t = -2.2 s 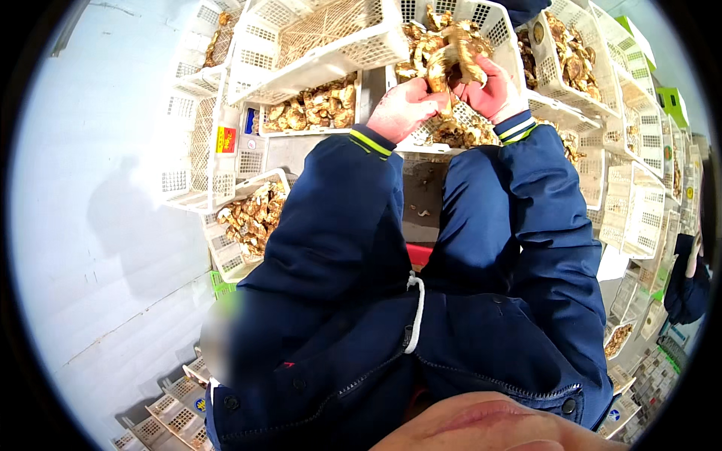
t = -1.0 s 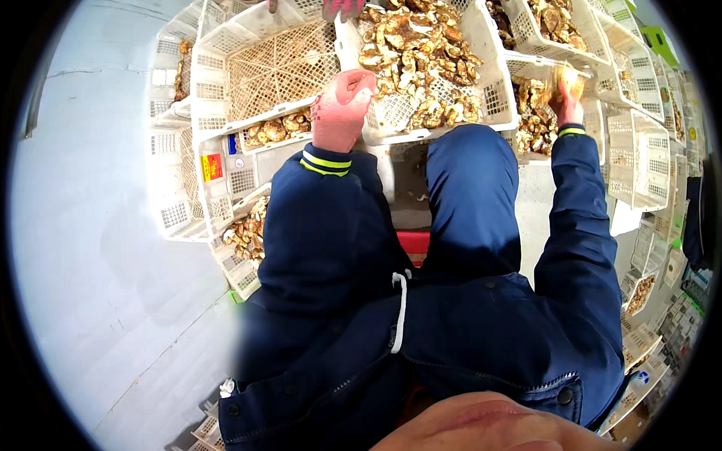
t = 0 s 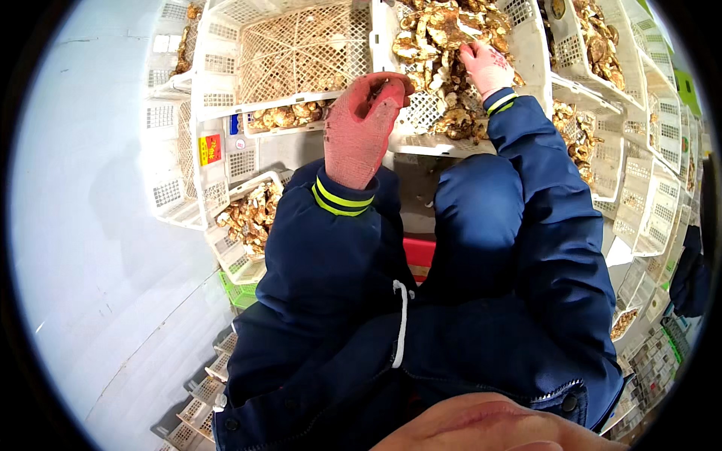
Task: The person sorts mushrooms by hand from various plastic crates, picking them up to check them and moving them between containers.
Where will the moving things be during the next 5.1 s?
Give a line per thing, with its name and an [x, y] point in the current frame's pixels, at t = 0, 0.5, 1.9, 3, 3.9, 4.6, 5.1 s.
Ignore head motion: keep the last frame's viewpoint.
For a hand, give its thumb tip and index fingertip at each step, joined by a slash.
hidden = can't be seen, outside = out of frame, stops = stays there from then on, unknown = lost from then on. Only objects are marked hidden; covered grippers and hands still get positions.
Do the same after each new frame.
round-capped matsutake mushroom: hidden [460, 54] [378, 57] [365, 57] [382, 55] [385, 48] [400, 53]
left hand: [394, 86]/[401, 80] [395, 84]/[403, 79] [383, 76]/[386, 68] [385, 70]/[386, 61] [384, 70]/[391, 65] [395, 74]/[396, 63] [409, 84]/[403, 54]
right hand: [459, 49]/[468, 48] [453, 61]/[466, 67] [433, 80]/[411, 101] [416, 101]/[403, 103] [424, 91]/[407, 104] [419, 89]/[416, 83] [429, 84]/[429, 61]

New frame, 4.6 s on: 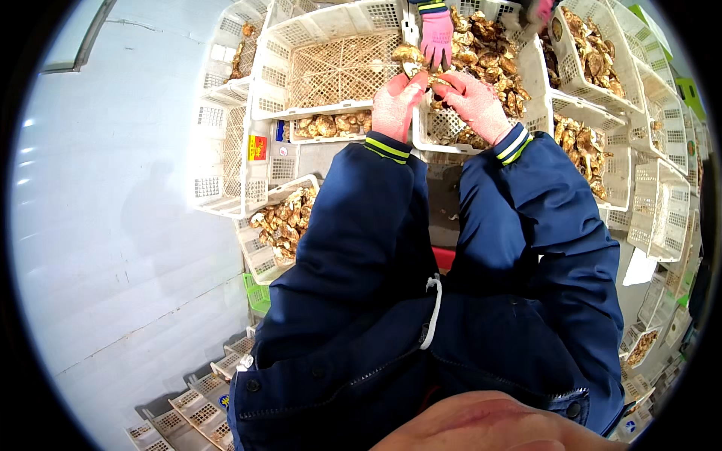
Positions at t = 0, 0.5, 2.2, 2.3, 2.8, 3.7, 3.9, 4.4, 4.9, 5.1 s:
round-capped matsutake mushroom: [414, 62] [425, 65] [431, 65] [419, 68] [398, 75] [409, 75] [337, 74] [276, 237] [289, 244] [283, 243]
left hand: [421, 79]/[422, 75] [431, 87]/[426, 67] [426, 80]/[422, 75] [422, 82]/[418, 78] [404, 81]/[405, 82] [412, 81]/[412, 82] [350, 87]/[350, 82] [281, 247]/[278, 238] [300, 250]/[293, 246] [307, 254]/[298, 253]
right hand: [438, 89]/[436, 89] [445, 87]/[446, 73] [455, 87]/[449, 93] [445, 89]/[445, 87] [444, 99]/[441, 97] [431, 102]/[433, 90] [492, 81]/[490, 72] [523, 100]/[520, 85] [533, 94]/[530, 84] [543, 92]/[539, 84]

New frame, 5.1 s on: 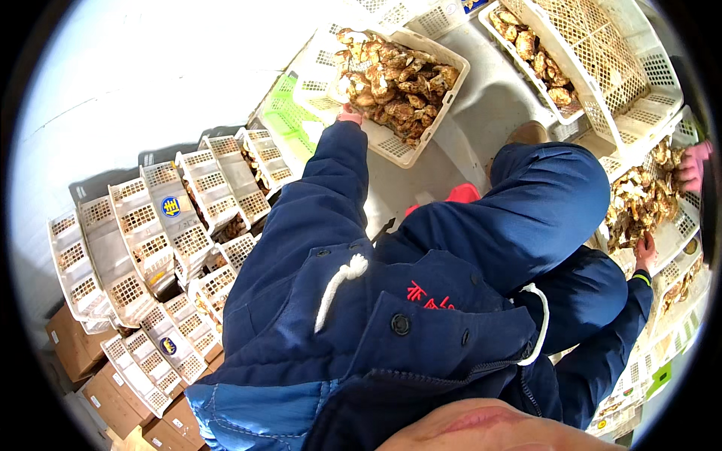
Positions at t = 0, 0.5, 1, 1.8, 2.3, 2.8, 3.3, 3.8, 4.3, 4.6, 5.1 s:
slender matsutake mushroom: hidden hidden hidden [374, 30] outside outside outside stops
thick-stemmed matsutake mushroom: hidden hidden hidden hidden hidden hidden [664, 225] [682, 269] [663, 254] [664, 225] [675, 203]
left hand: [367, 108]/[357, 99] [350, 110]/[341, 106] [370, 117]/[365, 114] [388, 40]/[395, 32] outside/[489, 0] outside [675, 233]/[663, 224] [678, 263]/[666, 272] [655, 265]/[648, 258] [665, 236]/[654, 236] [671, 216]/[666, 210]
right hand: [647, 244]/[652, 236] [649, 250]/[653, 248] [645, 279]/[649, 278] [645, 252]/[646, 249] [644, 256]/[644, 254] [645, 172]/[653, 172] [673, 262]/[702, 257] [684, 310]/[692, 265] [680, 273]/[687, 253] [679, 269]/[682, 248] [652, 246]/[640, 238]

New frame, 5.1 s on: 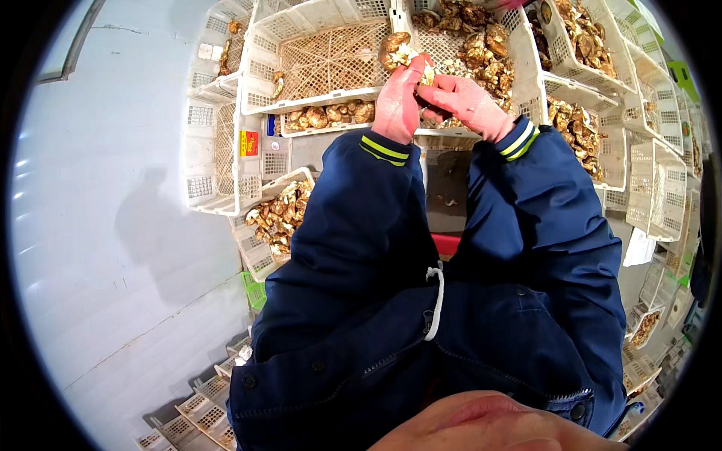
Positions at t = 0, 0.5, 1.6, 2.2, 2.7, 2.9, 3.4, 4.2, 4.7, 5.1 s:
thick-stemmed matsutake mushroom: [403, 56] [405, 46] [327, 66] [285, 266] hidden hidden hidden hidden hidden hidden
small brown matsutake mushroom: hidden hidden hidden hidden [501, 68] [503, 59] [474, 62] [451, 63] hidden hidden
left hand: [416, 62]/[428, 61] [398, 61]/[411, 63] [333, 83]/[336, 85] [300, 266]/[296, 268] [277, 208]/[279, 204] [318, 103]/[320, 88] [453, 77]/[461, 90] [452, 73]/[462, 82] [404, 51]/[420, 52] [425, 53]/[435, 60]
right hand: [425, 93]/[424, 105] [439, 76]/[435, 53] [441, 78]/[435, 68] [499, 67]/[510, 60] [506, 65]/[503, 60] [529, 58]/[513, 56] [505, 53]/[484, 51] [479, 49]/[463, 40] [582, 100]/[585, 99] [483, 42]/[495, 44]

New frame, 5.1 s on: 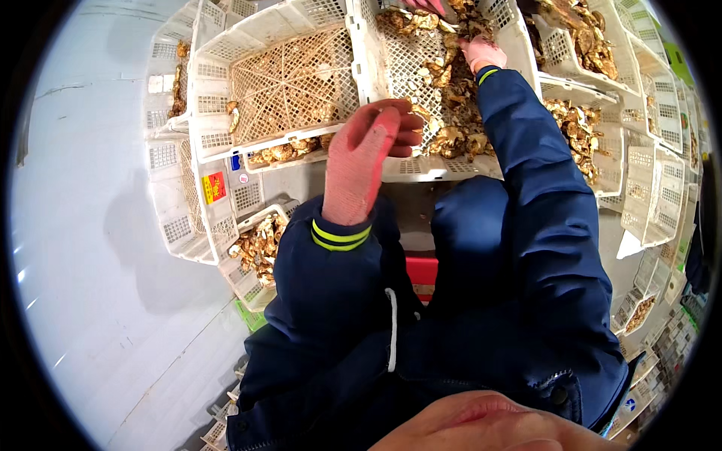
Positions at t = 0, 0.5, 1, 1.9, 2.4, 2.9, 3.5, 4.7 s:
brown-capped matsutake mushroom: [465, 41] [490, 38] [346, 87] [369, 92] [238, 105] [255, 104] [247, 122] [247, 122]
large flat-capped matsutake mushroom: hidden hidden hidden hidden hidden hidden [476, 44] [382, 93]
left hand: [394, 106]/[410, 106] [419, 109]/[428, 92] [360, 104]/[379, 92] [390, 117]/[386, 89] [260, 104]/[261, 101] [257, 126]/[254, 120] [235, 102]/[231, 100] [379, 110]/[399, 105]
right hand: [469, 42]/[483, 43] [509, 64]/[501, 49] [435, 118]/[414, 106] [445, 104]/[424, 95] [438, 114]/[416, 105] [513, 66]/[518, 59] [477, 46]/[484, 34] [476, 102]/[450, 93]

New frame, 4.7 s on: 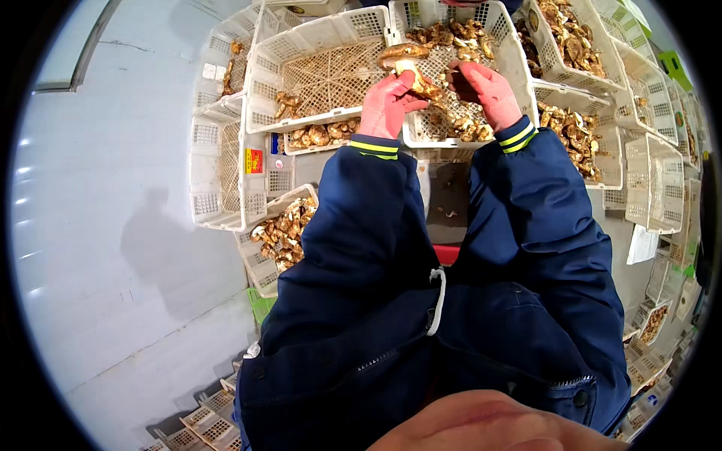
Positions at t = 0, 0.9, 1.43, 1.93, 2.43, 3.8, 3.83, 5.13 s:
large flat-capped matsutake mushroom: [407, 61] [396, 62] [294, 82] [284, 108] hidden [322, 107] stops
left hand: [405, 74]/[418, 76] [410, 84]/[402, 73] [301, 94]/[294, 87] [288, 115]/[284, 113] [338, 78]/[338, 69] [428, 81]/[432, 77] [428, 82]/[432, 77] [408, 71]/[409, 67]
right hand: [467, 67]/[452, 67] [453, 71]/[437, 70] [506, 76]/[500, 76] [450, 86]/[459, 65] [463, 79]/[455, 45] [511, 86]/[511, 82] [492, 87]/[493, 83] [444, 57]/[436, 49]

